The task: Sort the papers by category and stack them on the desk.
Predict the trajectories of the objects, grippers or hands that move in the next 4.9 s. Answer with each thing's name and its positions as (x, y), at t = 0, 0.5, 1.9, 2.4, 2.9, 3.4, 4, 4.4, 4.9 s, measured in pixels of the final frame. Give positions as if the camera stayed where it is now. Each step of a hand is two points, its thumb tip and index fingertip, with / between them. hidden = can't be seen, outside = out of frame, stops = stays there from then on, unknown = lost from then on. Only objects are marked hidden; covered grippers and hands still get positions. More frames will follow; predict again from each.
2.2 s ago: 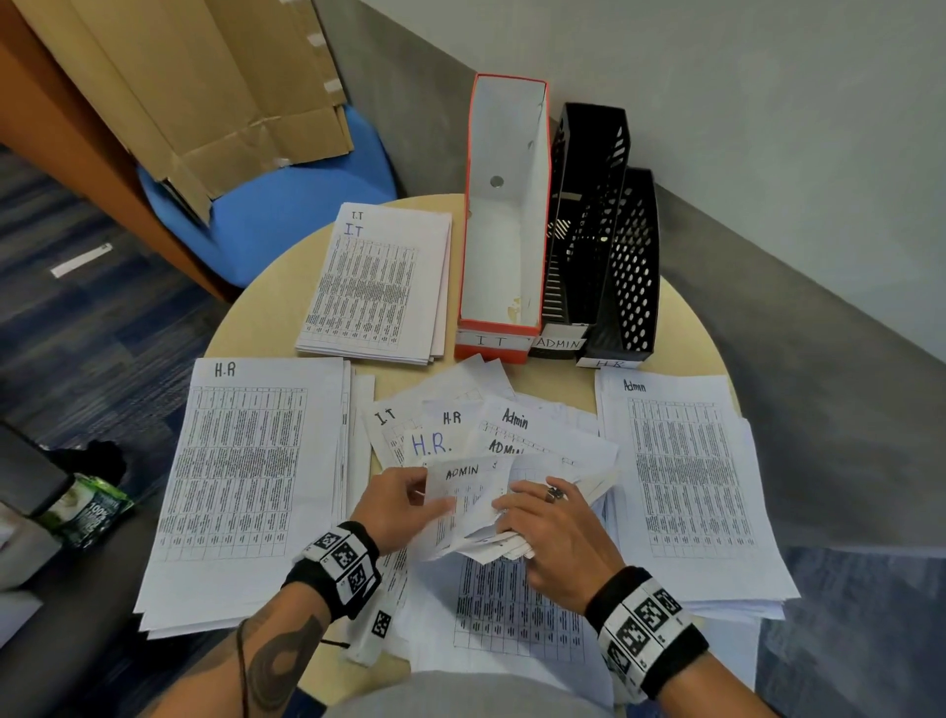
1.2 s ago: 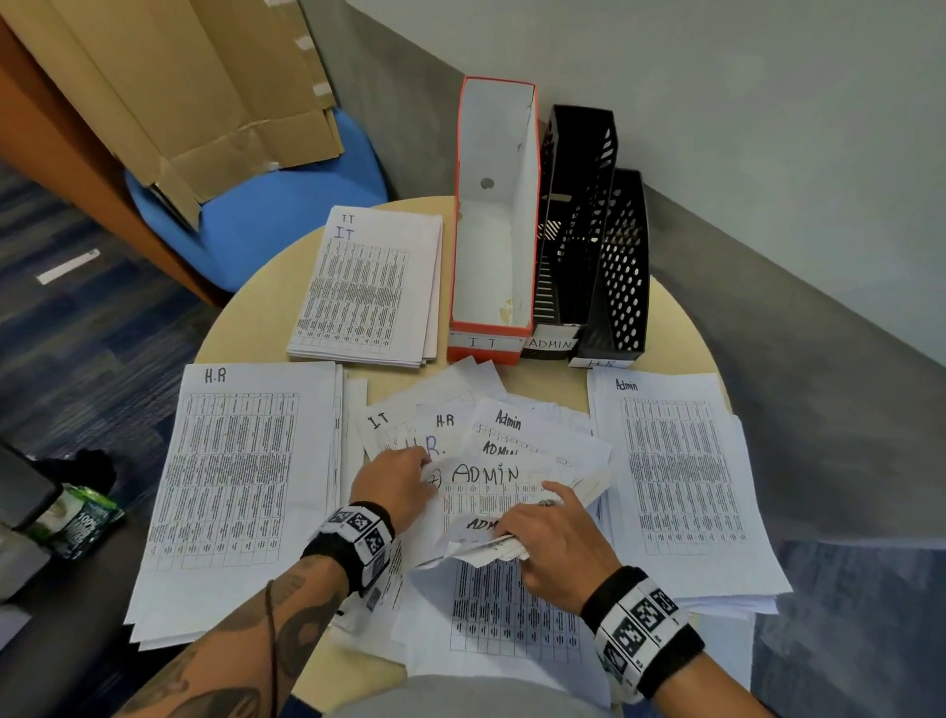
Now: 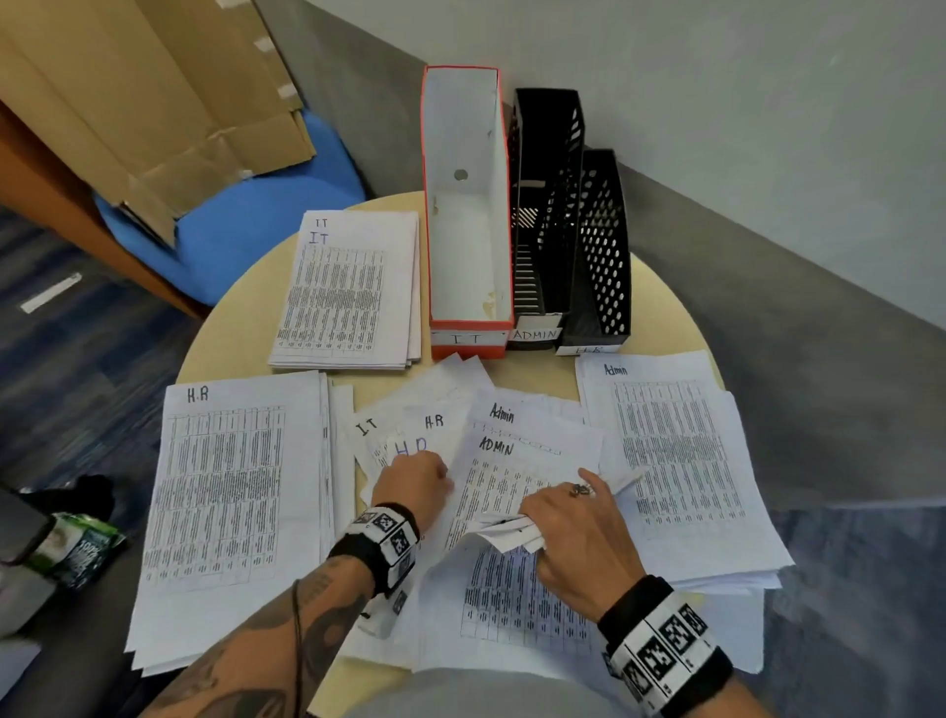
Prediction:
bundle of printed sheets marked Admin: (513, 574) (493, 599) (553, 478) hidden hidden hidden hidden hidden hidden
left hand: (444, 479)/(442, 485) (465, 517)/(482, 424) (482, 440)/(480, 447) (470, 513)/(465, 537) (410, 549)/(404, 517) (423, 543)/(405, 495) (431, 536)/(394, 477) (427, 528)/(410, 491) (450, 510)/(365, 410)
right hand: (547, 558)/(530, 535) (545, 570)/(529, 548) (540, 530)/(523, 503) (541, 572)/(518, 549) (610, 439)/(622, 441) (635, 503)/(644, 470) (597, 510)/(606, 487) (591, 519)/(603, 493) (594, 463)/(596, 476)

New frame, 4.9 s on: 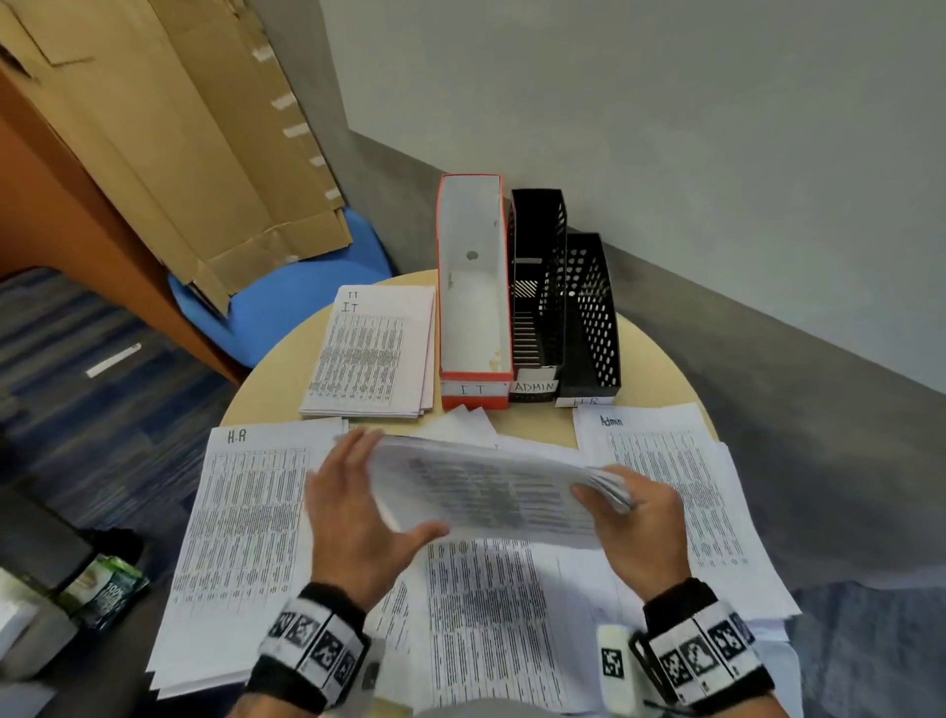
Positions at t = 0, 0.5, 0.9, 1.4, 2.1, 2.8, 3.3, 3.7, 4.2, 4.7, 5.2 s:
bundle of printed sheets marked Admin: (495, 491) (503, 473) (511, 470) (517, 498) (715, 524) (665, 502) stops
printed sheets marked H.R. in large blue letters: (491, 607) (491, 607) (491, 607) (491, 607) (491, 607) (475, 603) (488, 580) (618, 565) (575, 598) (528, 589) (494, 537)
left hand: (448, 526)/(379, 434) (458, 449)/(449, 449) (468, 493)/(462, 447) (476, 525)/(472, 507) (452, 629)/(455, 573) (439, 571)/(407, 530) (446, 542)/(414, 530) (464, 570)/(418, 496) (468, 508)/(442, 496) (447, 498)/(489, 523) (476, 566)/(462, 560)
right hand: (572, 481)/(572, 489) (600, 444)/(626, 405) (565, 469)/(573, 449) (547, 515)/(547, 496) (766, 524)/(758, 507) (559, 560)/(560, 542) (567, 572)/(563, 575) (678, 602)/(665, 566) (640, 575)/(634, 569) (582, 562)/(589, 537) (531, 571)/(541, 540)

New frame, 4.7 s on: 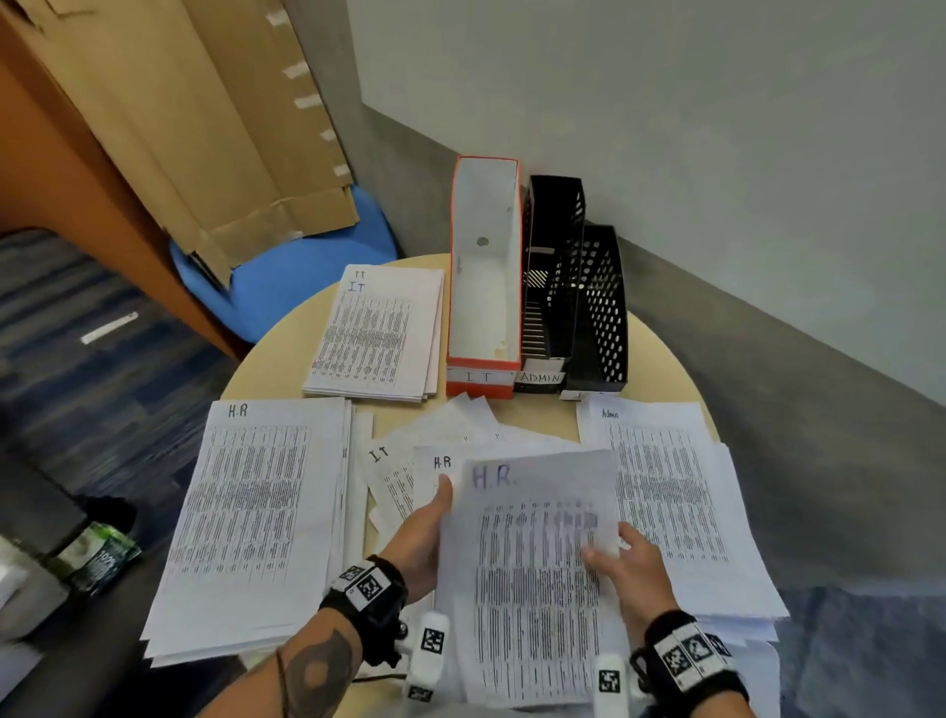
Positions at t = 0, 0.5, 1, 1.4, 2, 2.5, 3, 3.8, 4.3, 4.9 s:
printed sheets marked H.R. in large blue letters: (535, 577) (502, 525) (463, 480) (243, 505) (253, 525) stops
printed sheets marked H.R in black: (440, 466) (440, 466) (440, 466) (440, 466) (447, 565) (465, 573) (488, 576) (502, 582) (502, 585) (516, 579)
left hand: (450, 484)/(491, 511) (477, 552)/(462, 546) (415, 511)/(404, 531) (183, 554)/(178, 559) (198, 578)/(168, 526) (435, 540)/(417, 522) (447, 530)/(448, 518) (500, 544)/(499, 536) (512, 571)/(517, 541) (514, 517)/(511, 495)
right hand: (581, 554)/(589, 530) (530, 560)/(541, 530) (576, 531)/(577, 537) (540, 557)/(559, 541) (528, 564)/(584, 512) (541, 574)/(561, 544) (574, 587)/(557, 579) (514, 514)/(521, 497) (576, 468)/(541, 479) (530, 494)/(537, 460)

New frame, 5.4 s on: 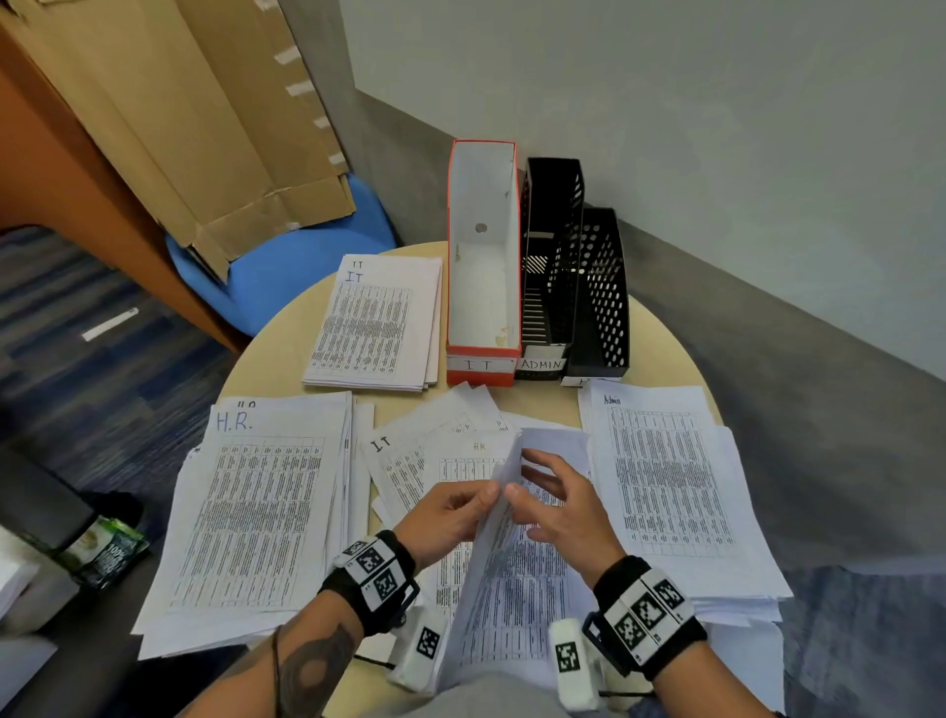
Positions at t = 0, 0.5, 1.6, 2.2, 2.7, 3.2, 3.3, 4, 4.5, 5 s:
left hand: (496, 480)/(518, 498) (508, 490)/(527, 498) (524, 502)/(522, 494) (523, 512)/(526, 502) (521, 506)/(525, 500) (520, 504)/(526, 499) (515, 500)/(520, 508) (518, 517)/(529, 498) (516, 512)/(488, 469) (483, 495)/(464, 461)
right hand: (507, 486)/(519, 447) (517, 482)/(525, 458) (519, 483)/(520, 490) (515, 494)/(537, 465) (513, 493)/(536, 462) (512, 491)/(536, 462) (518, 488)/(536, 461) (519, 486)/(539, 464) (530, 478)/(523, 479) (571, 478)/(572, 449)

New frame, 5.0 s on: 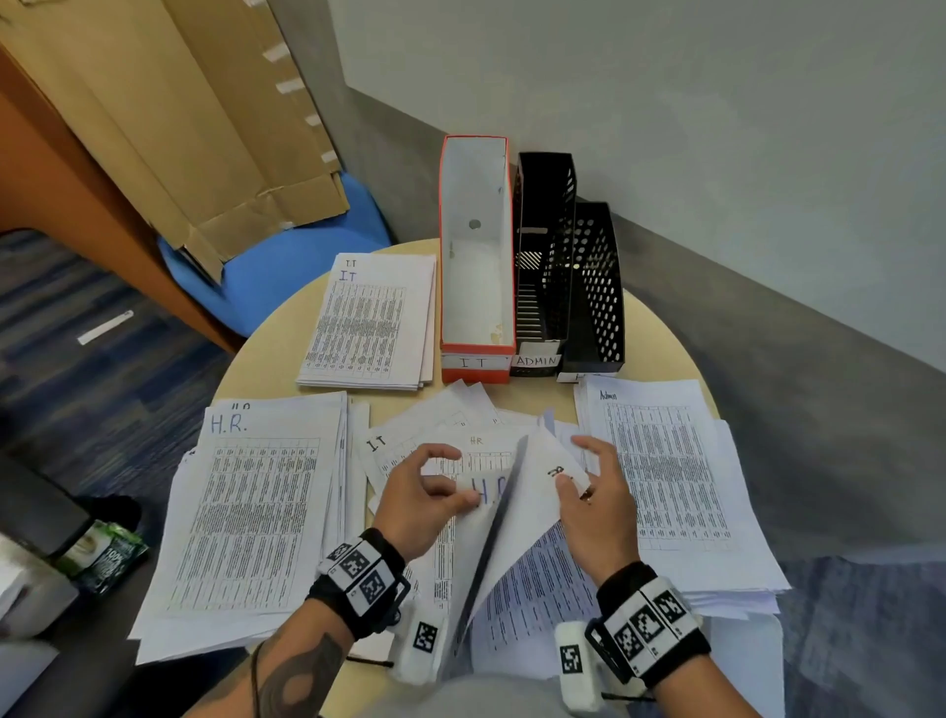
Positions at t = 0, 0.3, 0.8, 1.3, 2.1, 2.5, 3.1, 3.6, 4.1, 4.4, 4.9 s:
printed sheets marked H.R in black: (517, 560) (512, 559) (515, 560) (505, 565) (504, 548) (521, 554) (534, 453) (529, 439) (461, 425) (251, 468) (237, 506)
left hand: (478, 494)/(459, 460) (480, 491)/(443, 454) (454, 488)/(447, 463) (468, 492)/(464, 469) (458, 517)/(448, 515) (496, 515)/(494, 493) (486, 457)/(485, 441) (483, 448)/(474, 434) (389, 451)/(389, 474) (202, 501)/(191, 519) (231, 536)/(175, 502)
right hand: (566, 475)/(566, 447) (530, 485)/(518, 485) (531, 482)/(523, 502) (497, 488)/(517, 523) (519, 485)/(530, 455) (551, 519)/(560, 492) (567, 461)/(572, 447) (551, 467)/(568, 444) (524, 460)/(525, 430) (537, 534)/(541, 514) (528, 546)/(559, 495)

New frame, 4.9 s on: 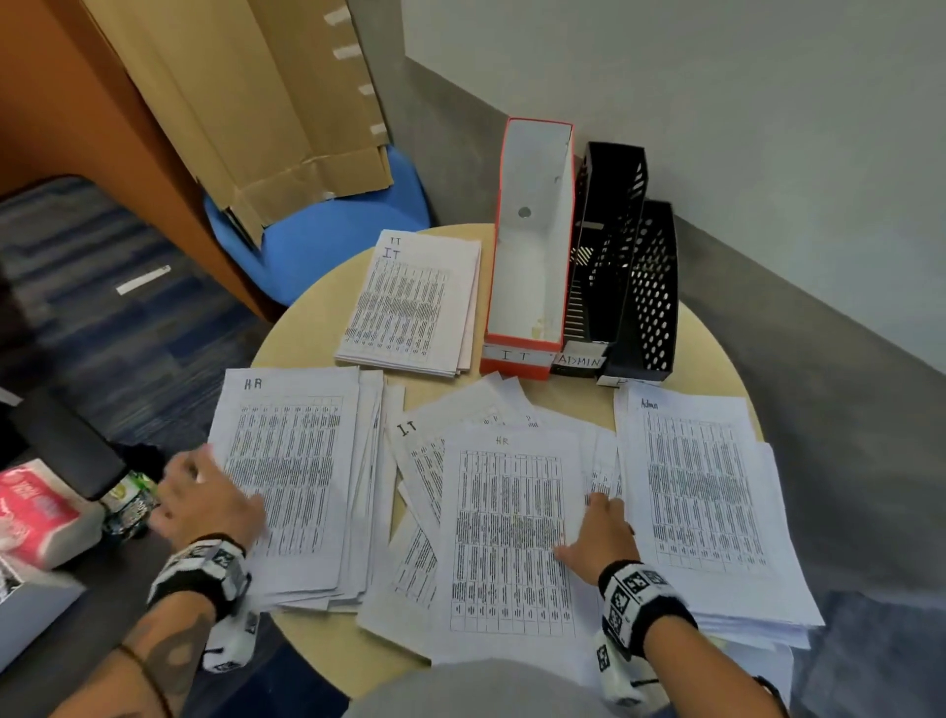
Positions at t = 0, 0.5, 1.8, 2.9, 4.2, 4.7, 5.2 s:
printed sheets with faint small HR heading: (511, 540) (530, 531) (578, 550) (580, 559) (608, 432) (302, 452) (298, 476)
left hand: (262, 502)/(211, 463) (469, 489)/(453, 482) (472, 486)/(466, 475) (491, 457)/(486, 508) (505, 450)/(502, 462) (255, 472)/(235, 489) (272, 491)/(233, 488)
right hand: (554, 548)/(590, 500) (554, 546)/(591, 488) (645, 530)/(639, 513) (597, 502)/(593, 485) (580, 473)/(613, 452) (584, 549)/(586, 536) (614, 571)/(605, 557)

